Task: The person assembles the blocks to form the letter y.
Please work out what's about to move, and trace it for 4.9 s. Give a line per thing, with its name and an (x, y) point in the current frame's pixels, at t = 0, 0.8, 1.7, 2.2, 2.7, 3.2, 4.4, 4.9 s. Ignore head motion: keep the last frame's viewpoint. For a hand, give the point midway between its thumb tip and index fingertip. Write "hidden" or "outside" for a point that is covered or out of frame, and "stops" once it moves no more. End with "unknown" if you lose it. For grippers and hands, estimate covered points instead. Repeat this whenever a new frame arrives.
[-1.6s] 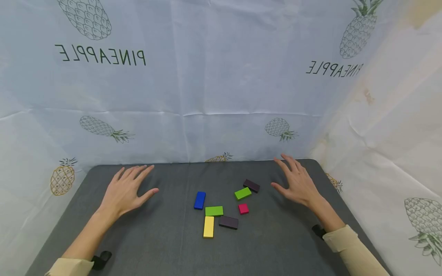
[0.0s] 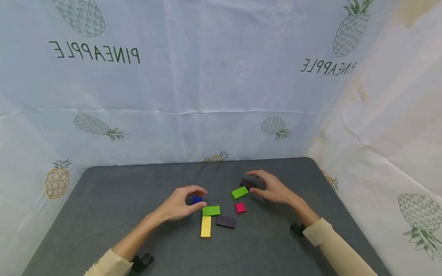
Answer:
small red square block: (240, 208) (240, 208) (242, 207) (243, 212) (243, 215) stops
left hand: (205, 201) (230, 210) (239, 212) (241, 217) (240, 220) (242, 221) (245, 222) (245, 224)

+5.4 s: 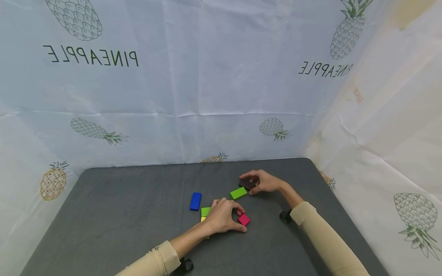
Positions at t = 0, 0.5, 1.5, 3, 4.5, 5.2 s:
dark purple rectangular block: (247, 185) (247, 185) (254, 190) (253, 211) stops
right hand: (245, 187) (246, 186) (254, 193) (254, 214) stops

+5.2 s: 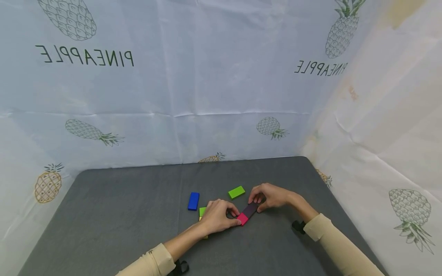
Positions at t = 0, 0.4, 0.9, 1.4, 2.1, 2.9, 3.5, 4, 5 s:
green rectangular block: (237, 192) (237, 192) (237, 192) (237, 192) (237, 192) (236, 192) (237, 192) (240, 191) (253, 191)
right hand: (254, 211) (253, 210) (251, 209) (251, 207) (245, 195) (240, 193) (240, 193) (243, 192) (258, 192)

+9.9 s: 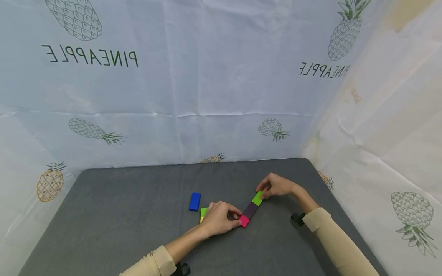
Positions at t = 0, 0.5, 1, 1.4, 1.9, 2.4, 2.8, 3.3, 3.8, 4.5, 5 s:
dark purple rectangular block: hidden hidden hidden (225, 218) (225, 222) (226, 220) (228, 215) (230, 215) (230, 214) stops
left hand: (243, 223) (243, 223) (243, 223) (237, 224) (231, 228) (232, 226) (234, 220) (235, 219) (228, 217) (231, 216) (232, 214)

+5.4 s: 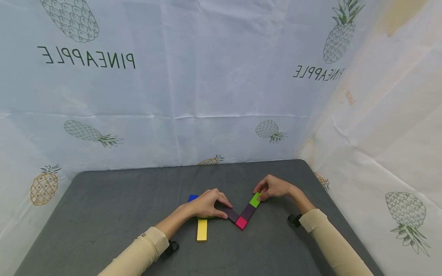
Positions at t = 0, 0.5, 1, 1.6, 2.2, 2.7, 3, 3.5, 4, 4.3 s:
green rectangular block: (207, 217) (207, 217) (207, 217) (207, 217) (207, 213) (208, 211) (211, 206) (215, 205) stops
left hand: (230, 216) (230, 216) (227, 214) (214, 213) (211, 217) (213, 214) (215, 209) (219, 208) (212, 208) (213, 206)
right hand: (257, 199) (257, 199) (256, 199) (258, 197) (250, 207) (248, 212) stops

